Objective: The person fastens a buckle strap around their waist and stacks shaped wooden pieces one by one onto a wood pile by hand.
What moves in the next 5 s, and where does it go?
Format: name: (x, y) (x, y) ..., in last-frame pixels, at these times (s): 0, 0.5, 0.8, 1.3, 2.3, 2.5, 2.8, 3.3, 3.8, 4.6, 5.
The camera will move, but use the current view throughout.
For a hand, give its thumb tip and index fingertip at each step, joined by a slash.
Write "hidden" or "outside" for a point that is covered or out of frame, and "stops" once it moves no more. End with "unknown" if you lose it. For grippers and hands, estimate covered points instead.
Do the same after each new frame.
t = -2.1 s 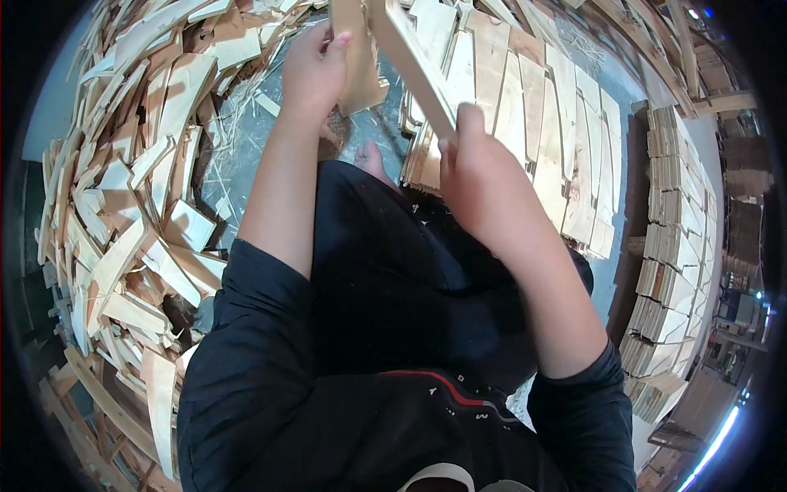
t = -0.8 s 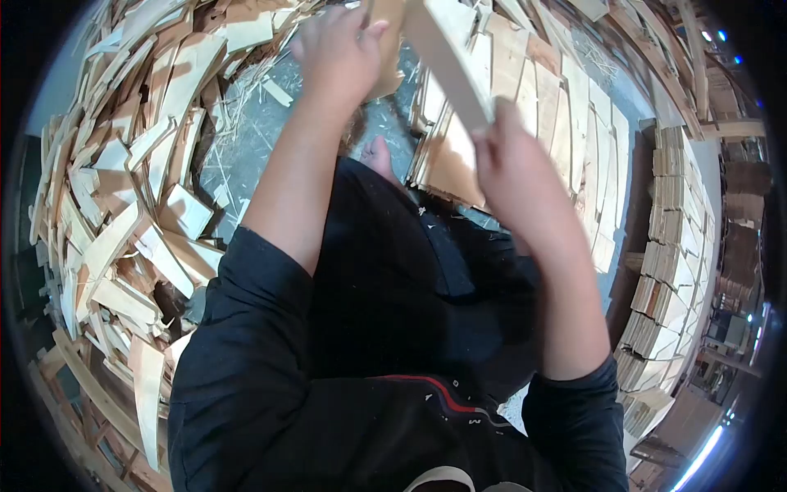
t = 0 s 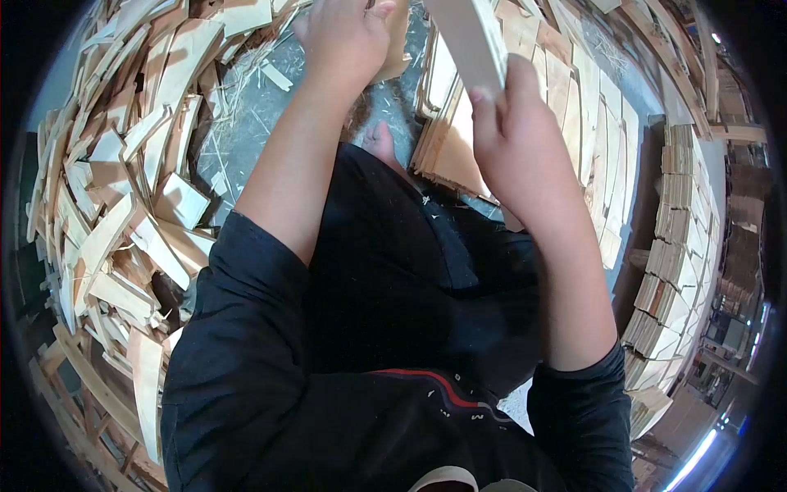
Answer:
tapered pale plywood piece: (397, 25) (395, 23) (395, 24) (396, 22) (396, 16) (396, 19) (396, 16) (390, 16) (393, 14) (370, 13) (346, 19)
tapered plywood piece with a dark knot: (476, 49) (476, 36) (521, 28) (462, 46) (457, 51) (505, 35) (514, 30) (439, 70) (442, 75) (419, 63) (443, 64)
left hand: (383, 11)/outside (378, 9)/(367, 0) (380, 4)/outside (386, 2)/outside (380, 2)/outside (380, 3)/outside (380, 2)/outside outside outside outside outside
right hand: (479, 96)/(501, 82) (470, 73)/(496, 58) (502, 45)/(526, 34) (466, 90)/(488, 82) (461, 95)/(485, 85) (492, 64)/(518, 63) (493, 56)/(516, 57) (449, 124)/(464, 116) (452, 117)/(469, 107) (418, 82)/(437, 86) (459, 91)/(463, 89)

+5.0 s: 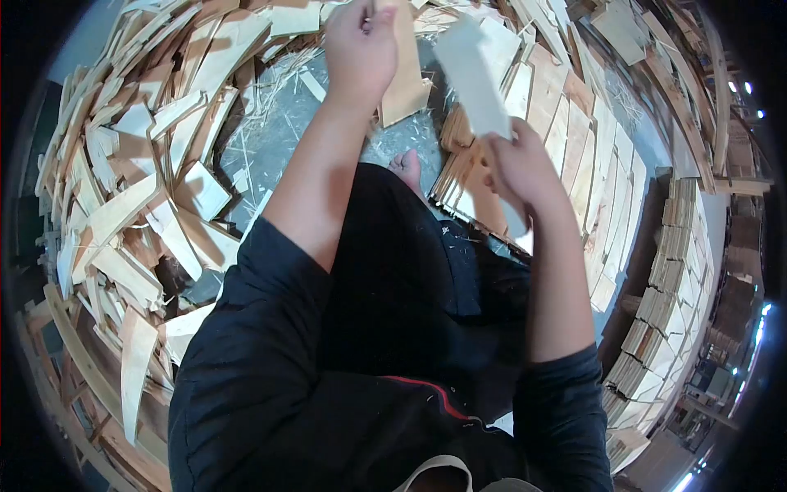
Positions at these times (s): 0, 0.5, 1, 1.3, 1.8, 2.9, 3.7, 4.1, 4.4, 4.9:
tapered pale plywood piece: (402, 49) (461, 41) (510, 55) (538, 66) (514, 90) (519, 74) (602, 107) stops
tapered plywood piece with a dark knot: (482, 108) (591, 191) (591, 190) (590, 189) (577, 179) (575, 175) (620, 124) (461, 80) (470, 85) (465, 76)
left hand: (380, 6)/outside outside unknown
right hand: (493, 136)/(495, 133) (584, 224)/(576, 214) unknown

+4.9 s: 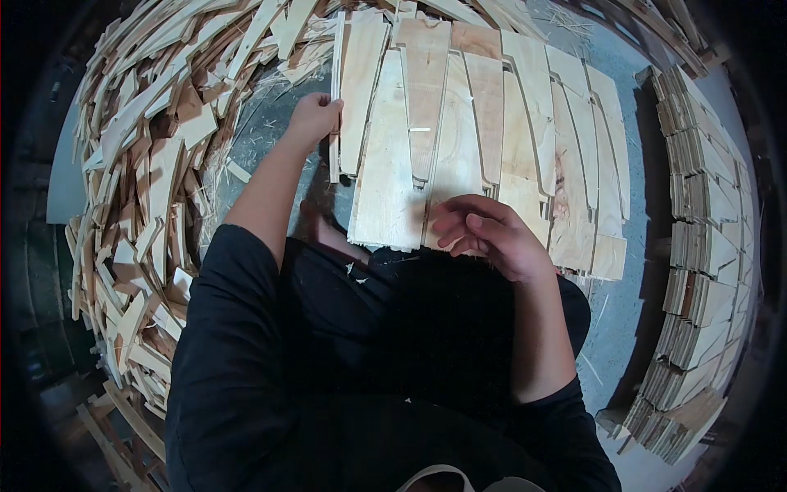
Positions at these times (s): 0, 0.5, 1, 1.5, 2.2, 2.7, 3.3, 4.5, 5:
tapered plywood piece with a dark knot: (336, 101) (291, 46) (453, 140) (356, 68) (359, 77) (365, 80) (366, 83) stops
left hand: (341, 101)/(334, 105) (269, 61)/(276, 48) (356, 89)/(371, 63) (335, 101)/(339, 102) (360, 105)/(333, 93) (370, 99)/(355, 95) (347, 88)/(364, 103) (350, 85)/(371, 106) (340, 184)/(335, 171)
right hand: (464, 215)/(442, 208) (476, 192)/(445, 201) (454, 110)/(401, 107) (357, 63)/(350, 67) (381, 125)/(391, 106) (415, 198)/(422, 176) (410, 203)/(415, 186) stops

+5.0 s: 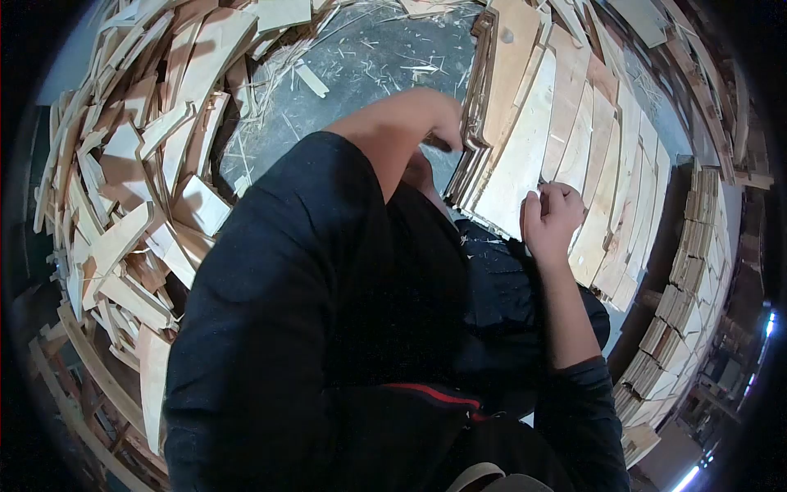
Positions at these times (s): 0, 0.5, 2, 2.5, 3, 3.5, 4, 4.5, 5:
tapered plywood piece with a dark knot: (510, 64) (510, 64) (515, 68) (516, 67) (503, 76) (509, 80) hidden hidden hidden
left hand: (457, 146)/(445, 127) (469, 148)/(460, 124) (521, 95)/(503, 91) (530, 86)/(519, 85) (511, 102)/(492, 93) (494, 105)/(490, 59) (496, 104)/(503, 68) (489, 110)/(504, 66) (488, 120)/(494, 57)

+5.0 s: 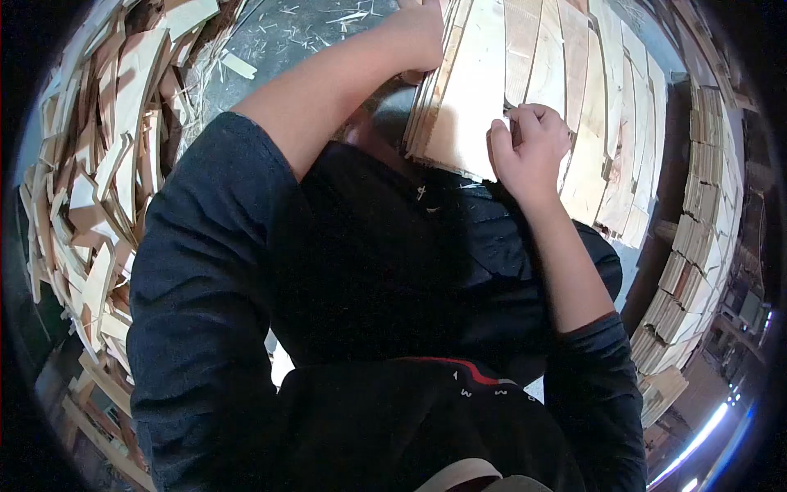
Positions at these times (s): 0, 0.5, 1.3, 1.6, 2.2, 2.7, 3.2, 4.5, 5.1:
tapered plywood piece with a dark knot: hidden (422, 44) (428, 40) (429, 39) (434, 0) outside stops
left hand: (425, 49)/outside (444, 15)/(427, 19) (445, 17)/(430, 42) (445, 17)/(429, 43) (445, 11)/(435, 47) outside outside outside unknown

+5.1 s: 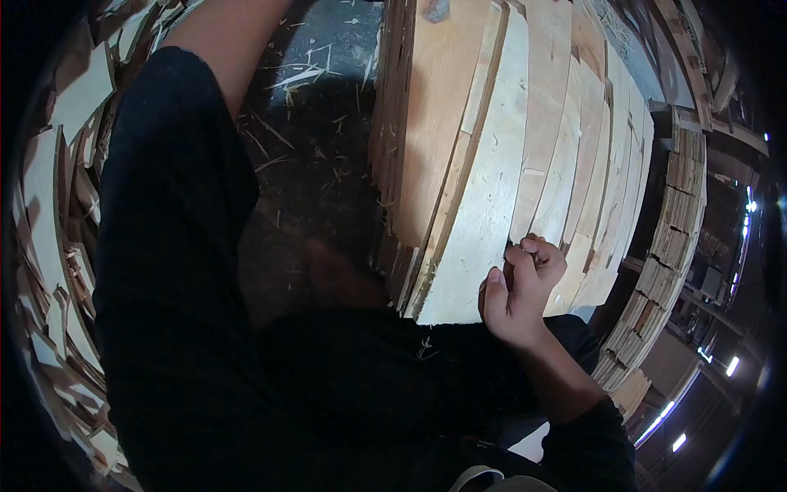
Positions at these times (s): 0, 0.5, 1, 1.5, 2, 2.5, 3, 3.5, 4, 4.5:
tapered plywood piece with a dark knot: (440, 80) (440, 80) (440, 80) (440, 80) (440, 80) (440, 80) (410, 55) (423, 57) (446, 57) (409, 92)

